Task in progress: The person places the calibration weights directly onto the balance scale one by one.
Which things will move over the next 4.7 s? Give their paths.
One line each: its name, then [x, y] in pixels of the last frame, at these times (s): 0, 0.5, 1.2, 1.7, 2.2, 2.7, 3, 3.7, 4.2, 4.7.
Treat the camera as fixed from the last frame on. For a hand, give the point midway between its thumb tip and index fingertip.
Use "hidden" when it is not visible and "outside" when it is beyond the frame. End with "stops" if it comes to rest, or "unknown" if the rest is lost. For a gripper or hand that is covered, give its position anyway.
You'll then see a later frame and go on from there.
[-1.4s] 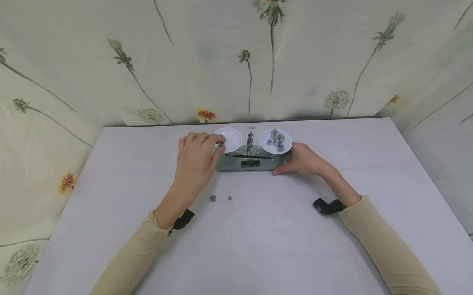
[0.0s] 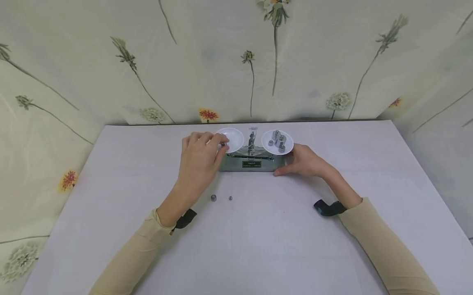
left hand: [236, 146] [238, 147] [239, 152] [239, 156] [242, 163] [243, 167] [243, 170] [243, 179] [245, 187] [244, 193]

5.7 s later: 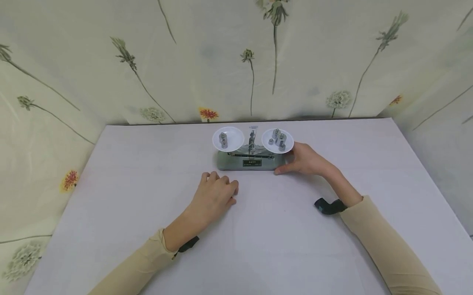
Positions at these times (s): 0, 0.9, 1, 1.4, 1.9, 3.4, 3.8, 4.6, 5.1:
left hand: [243, 196] [237, 189] [237, 188] [239, 184] [243, 180] [241, 164] [243, 163] [240, 153] [240, 148]

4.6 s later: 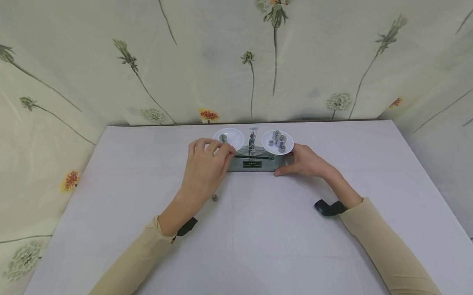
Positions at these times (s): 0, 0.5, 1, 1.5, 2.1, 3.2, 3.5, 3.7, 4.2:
left hand: [240, 154] [240, 150] [239, 147] [237, 147] [235, 150] [235, 163] [234, 167] [235, 174] [232, 179]

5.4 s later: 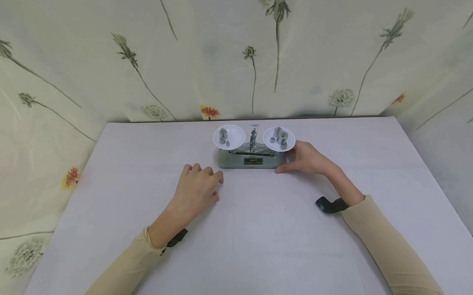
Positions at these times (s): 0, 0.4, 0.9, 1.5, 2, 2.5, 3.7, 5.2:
medium steel calibration weight: [215, 193] [215, 193] [215, 193] [217, 193] hidden hidden [227, 173] [223, 145]
left hand: [228, 189] [227, 191] [228, 193] [227, 193] [228, 189] [231, 185] [238, 173] [235, 146]

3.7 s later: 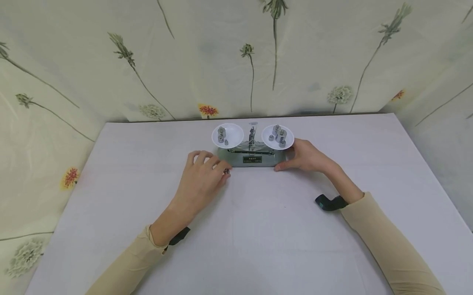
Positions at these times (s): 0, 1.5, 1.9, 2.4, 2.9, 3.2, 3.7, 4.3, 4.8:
medium steel calibration weight: [226, 172] [221, 144] [223, 143] [224, 142] [225, 141] [225, 141] [225, 141] hidden hidden
left hand: [237, 171] [233, 144] [236, 143] stops

